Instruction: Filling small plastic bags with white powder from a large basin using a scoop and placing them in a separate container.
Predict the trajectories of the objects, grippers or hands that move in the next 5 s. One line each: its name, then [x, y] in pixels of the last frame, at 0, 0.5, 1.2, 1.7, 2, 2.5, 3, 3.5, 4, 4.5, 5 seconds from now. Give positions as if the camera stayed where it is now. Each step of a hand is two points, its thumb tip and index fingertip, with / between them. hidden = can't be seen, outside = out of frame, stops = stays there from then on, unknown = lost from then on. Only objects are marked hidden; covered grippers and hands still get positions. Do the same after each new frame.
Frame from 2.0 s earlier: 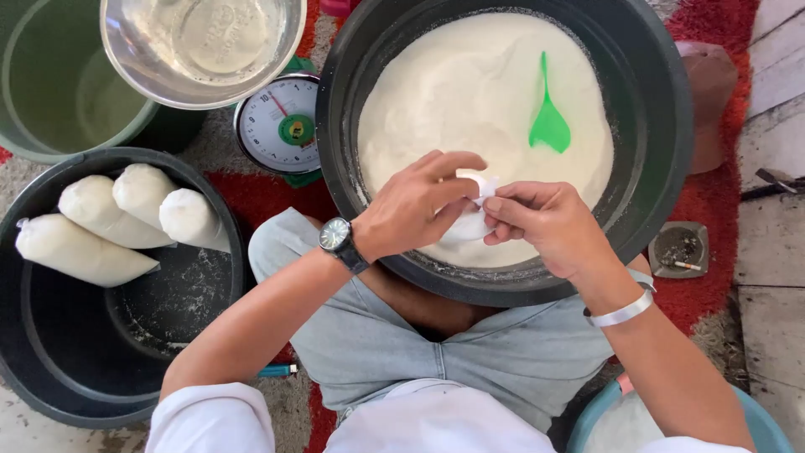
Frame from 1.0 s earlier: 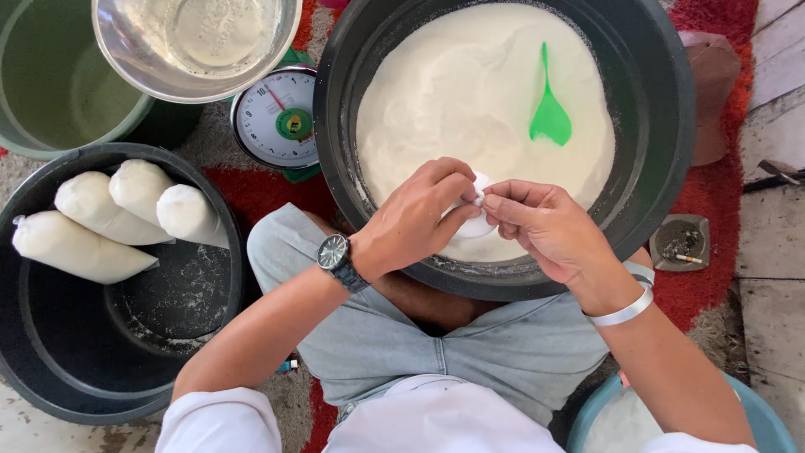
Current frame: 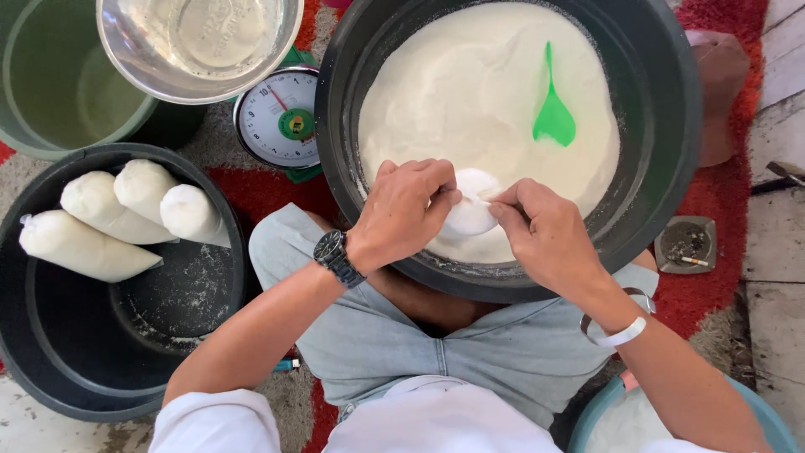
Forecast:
filled plastic bag of white powder: [470, 205] [482, 207] [462, 221] [472, 221] [468, 215] [474, 213] [467, 209] [467, 207] [465, 197] [516, 160] [505, 166]
left hand: [447, 188]/[448, 198] [467, 212]/[457, 212] [463, 193]/[468, 196] [464, 200]/[470, 204] [465, 191]/[469, 196] [470, 207]/[472, 197] [475, 212]/[459, 203] [456, 198]/[449, 209] [473, 227]/[456, 154] [429, 155]/[472, 156] [503, 240]/[484, 127]
right hand: [497, 207]/[497, 213] [504, 186]/[503, 198] [477, 202]/[474, 203] [484, 195]/[483, 198] [479, 205]/[481, 197] [483, 198]/[475, 197] [482, 197]/[478, 195] [488, 197]/[487, 197] [477, 218]/[507, 162] [496, 184]/[540, 153] [481, 190]/[503, 146]

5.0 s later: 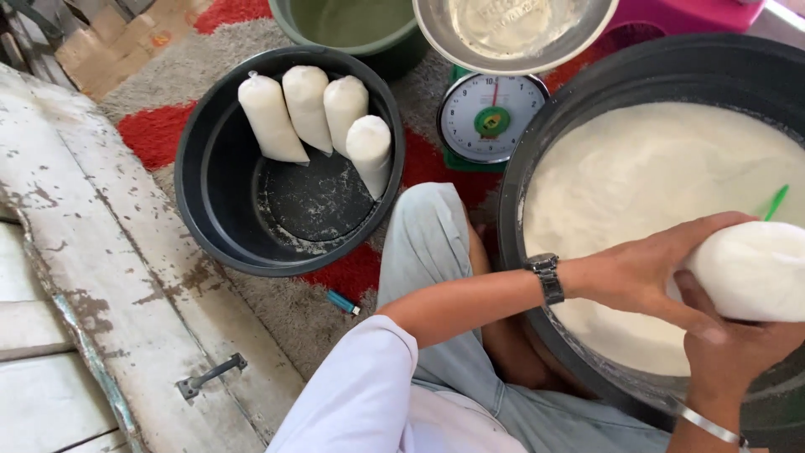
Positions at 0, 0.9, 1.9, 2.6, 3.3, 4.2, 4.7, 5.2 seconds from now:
filled plastic bag of white powder: [750, 271] [295, 90] [366, 190] hidden hidden [377, 194] stops
clear plastic bag: hidden hidden hidden hidden outside [742, 171] [747, 190] [742, 183]
left hand: [705, 337]/[746, 221] [340, 124]/[255, 56] [357, 222]/[362, 166] [601, 260]/[623, 246] [654, 283]/[666, 276] [724, 128]/[718, 127] [734, 159]/[744, 138] [698, 134]/[693, 122]
right hand: [687, 274]/[763, 252] [664, 332]/[698, 306] [694, 333]/[693, 326] outside outside [799, 214]/outside [760, 212]/[766, 193] [801, 231]/[793, 216]

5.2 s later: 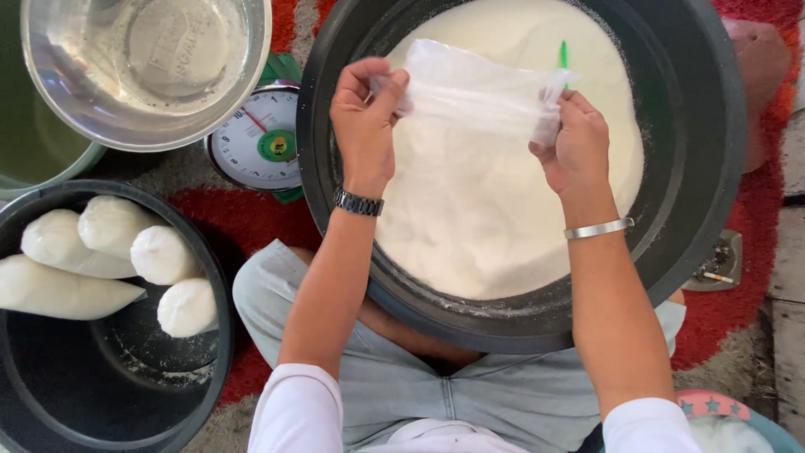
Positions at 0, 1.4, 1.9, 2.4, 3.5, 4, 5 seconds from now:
clear plastic bag: [478, 96] [463, 121] [483, 133] [486, 134] [467, 131] [472, 119] [471, 119]
left hand: [400, 80]/[386, 70] [427, 75]/[415, 85] [439, 116]/[429, 104] [409, 132]/[405, 124] [449, 133]/[456, 115] [456, 144]/[457, 123] [477, 128]/[482, 103]
right hand: [560, 102]/[546, 92] [535, 93]/[530, 99] [513, 98]/[513, 113] [567, 104]/[570, 112] [480, 134]/[478, 131] [480, 134]/[479, 110] [485, 125]/[488, 121]

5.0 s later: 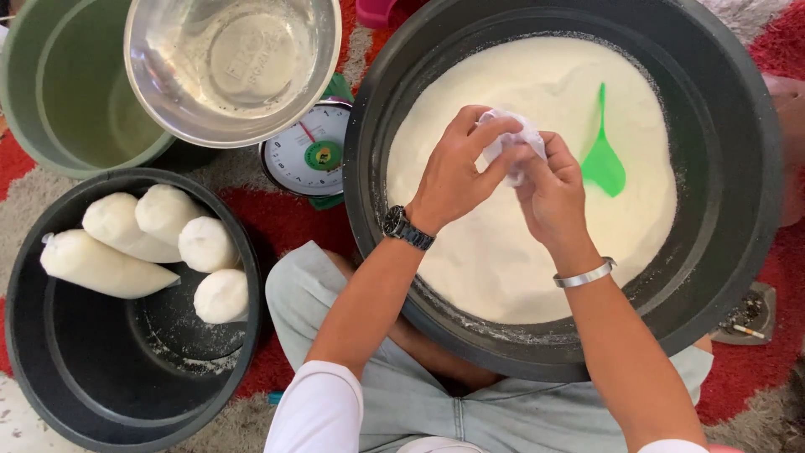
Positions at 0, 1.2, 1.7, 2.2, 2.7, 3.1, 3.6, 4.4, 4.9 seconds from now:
clear plastic bag: [509, 142] [476, 161] [473, 177] [473, 146] [482, 151] [494, 157] [491, 162] [476, 164] [482, 161]
green plastic scoop: [602, 164] [602, 164] [602, 164] [602, 164] [567, 165] [604, 136] [550, 156] [522, 151] [519, 155]
left hand: [514, 150]/[521, 128] [464, 162]/[485, 135] [451, 184]/[468, 150] [446, 156]/[457, 119] [461, 168]/[472, 124] [469, 173]/[484, 133] [468, 177]/[480, 141] stops
right hand: [521, 149]/[524, 146] [494, 158]/[457, 157] [489, 169]/[494, 163] [590, 148]/[616, 129] [561, 166]/[570, 161] [630, 129]/[640, 128] [572, 145]/[575, 146] [566, 133]/[571, 132] [556, 135]/[564, 137]

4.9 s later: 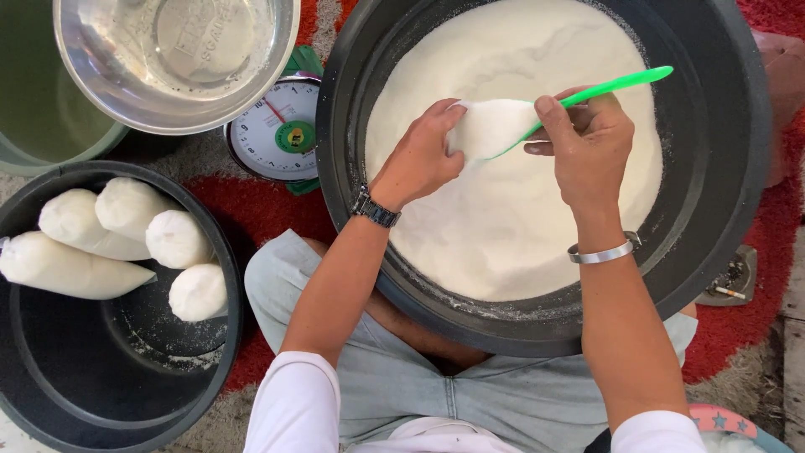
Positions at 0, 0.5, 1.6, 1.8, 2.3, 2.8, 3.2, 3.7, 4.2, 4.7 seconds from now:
clear plastic bag: [465, 136] [463, 137] [463, 138] [463, 139] [469, 140] [483, 139] [479, 139] [474, 138] [469, 137] [464, 137]
green plastic scoop: [503, 128] [501, 129] [500, 132] [495, 133] [529, 109] [583, 118] [544, 133] [566, 101] [534, 124] [518, 134]
left hand: [453, 156]/[464, 114] [456, 160]/[466, 112] [461, 164]/[468, 112] [461, 165]/[467, 111] [464, 168]/[466, 112] [470, 164]/[479, 109] [468, 162]/[476, 109] [464, 160]/[469, 107] stops
right hand: [545, 103]/[554, 104] [544, 100]/[553, 106] [526, 113]/[543, 115] [520, 117]/[540, 116] [553, 104]/[575, 98] [585, 111]/[590, 108] [559, 115]/[558, 119] [610, 82]/[609, 81] [582, 90]/[581, 88] [559, 99]/[566, 99]

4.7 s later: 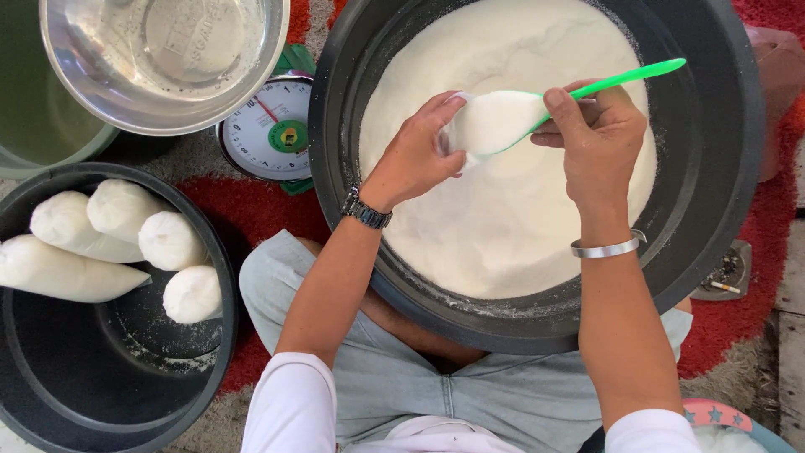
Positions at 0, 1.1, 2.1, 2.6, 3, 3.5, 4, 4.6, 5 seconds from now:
clear plastic bag: [459, 133] [461, 134] [462, 137] [468, 132] [468, 132] [471, 137] [476, 136] [467, 138] [461, 137]
green plastic scoop: [506, 121] [500, 122] [492, 121] [513, 169] [507, 173] [580, 114] [519, 153] [545, 97] [518, 108]
right hand: [552, 95]/[559, 95] [545, 97]/[557, 101] [518, 119]/[538, 107] [508, 170]/[498, 126] [504, 170]/[503, 144] [609, 97]/[618, 95] [548, 127]/[550, 129] [605, 81]/[607, 81] [581, 82]/[590, 79]

